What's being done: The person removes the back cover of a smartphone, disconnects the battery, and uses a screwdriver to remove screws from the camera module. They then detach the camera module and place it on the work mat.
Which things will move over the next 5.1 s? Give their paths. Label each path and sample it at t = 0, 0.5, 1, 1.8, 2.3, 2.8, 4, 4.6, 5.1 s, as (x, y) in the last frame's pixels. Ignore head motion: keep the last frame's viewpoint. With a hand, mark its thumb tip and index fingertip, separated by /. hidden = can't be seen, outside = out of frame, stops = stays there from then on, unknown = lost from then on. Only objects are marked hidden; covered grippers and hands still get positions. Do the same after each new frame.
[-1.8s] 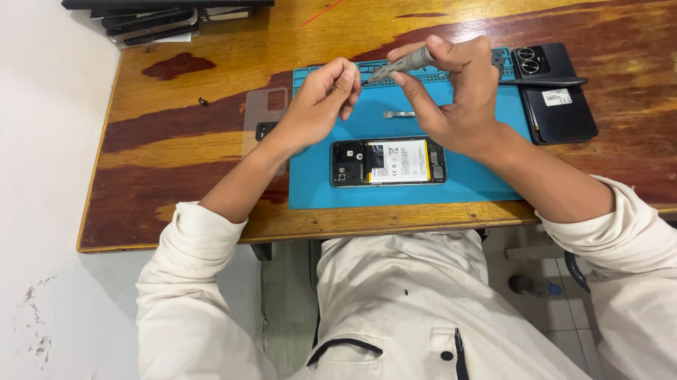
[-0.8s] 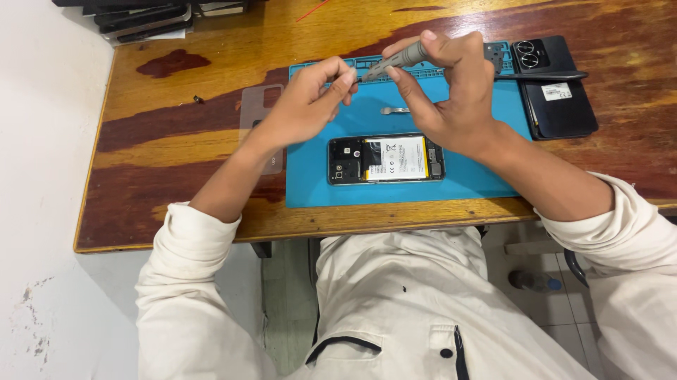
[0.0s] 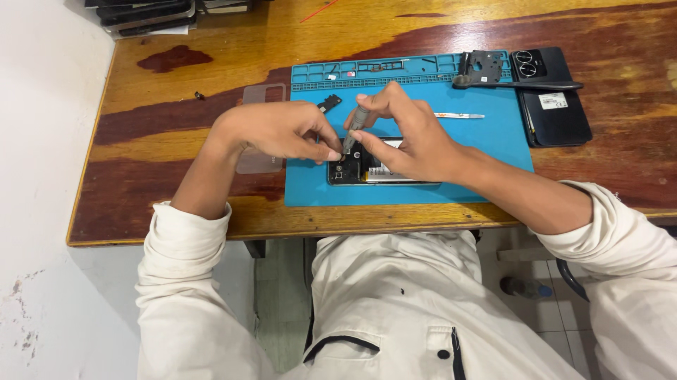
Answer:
silver precision screwdriver: (357, 123) (346, 130) (345, 133) (354, 124) (425, 31) (393, 104) (387, 101) (391, 102) (396, 79)
pale green camera lens cover: (263, 128) (263, 128) (263, 128) hidden hidden (351, 163) (347, 170) stops
transparent phone back cover: (261, 142) (261, 142) (261, 142) (261, 142) (261, 142) (261, 142) (261, 142) (267, 128) (307, 83)
left hand: (334, 160)/(336, 160) (328, 141)/(337, 140) (320, 110)/(306, 98) (281, 149)/(274, 109) (335, 166)/(325, 153) (354, 201)/(355, 167) (341, 187)/(354, 162) (275, 134)/(268, 79) (284, 72)/(260, 58)
right hand: (357, 138)/(359, 103) (350, 148)/(349, 118) (351, 152)/(349, 126) (354, 143)/(351, 107) (419, 45)/(409, 2) (398, 112)/(375, 74) (387, 114)/(373, 94) (390, 116)/(376, 95) (378, 86)/(362, 22)

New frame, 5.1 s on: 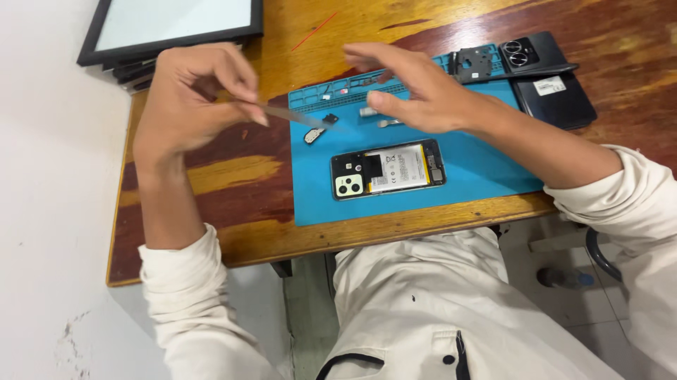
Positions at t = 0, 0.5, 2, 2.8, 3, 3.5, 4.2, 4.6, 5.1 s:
opened smartphone with printed battery: (388, 169) (388, 169) (384, 164) (395, 163) (394, 162) (378, 155) (260, 131) (270, 132) (275, 130)
pale green camera lens cover: (349, 186) (349, 186) (349, 186) hidden hidden hidden (268, 164) (284, 163) (283, 161)
transparent phone back cover: (291, 115) (338, 63) (373, 160) (394, 159) (393, 159) (379, 153) (262, 130) (270, 131) (275, 130)
black cleaning brush: (524, 73) (524, 73) (524, 73) (524, 73) (524, 73) (524, 73) (524, 73) (524, 73) (469, 68)
left hand: (275, 104)/(252, 96) (336, 95)/(314, 44) (344, 198)/(355, 148) (391, 190)/(386, 135) (397, 192)/(387, 136) (382, 192)/(355, 143) (275, 127)/(245, 123) (283, 136)/(247, 135) (297, 102)/(264, 77)
right hand: (363, 103)/(341, 46) (412, 83)/(362, 69) (411, 193)/(392, 149) (430, 187)/(409, 140) (433, 188)/(413, 129) (409, 161)/(398, 120) (445, 85)/(447, 68) (490, 23)/(497, 20) (489, 74)/(483, 53)

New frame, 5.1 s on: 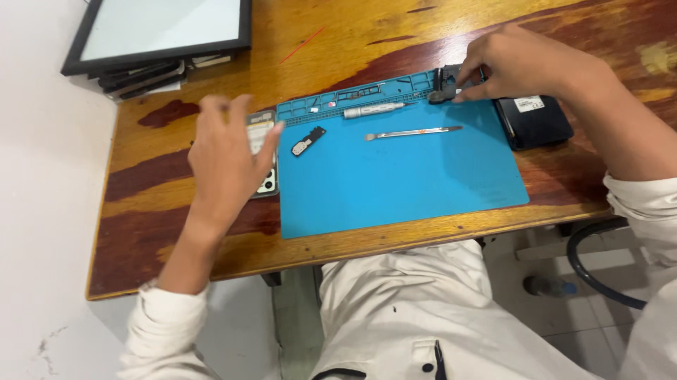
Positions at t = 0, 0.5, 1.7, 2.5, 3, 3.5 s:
thin metal pry tool: (414, 132) (431, 121) (424, 107) (422, 106) (368, 40) (307, 73)
black cleaning brush: (446, 94) (489, 21) (532, 52) (546, 34) outside (323, 171)
opened black smartphone with yellow-edged battery: hidden (517, 109) (534, 102) (557, 106) (531, 98) (394, 177)
left hand: (281, 127)/(249, 102) (421, 131)/(413, 114) (405, 116)/(391, 115) (404, 113)/(390, 114) (360, 49)/(351, 71) (299, 76)/(287, 96)
right hand: (463, 101)/(458, 82) (498, 49)/(493, 31) (521, 114)/(527, 36) (528, 65)/(534, 35) (524, 31)/(515, 27) (333, 205)/(329, 200)

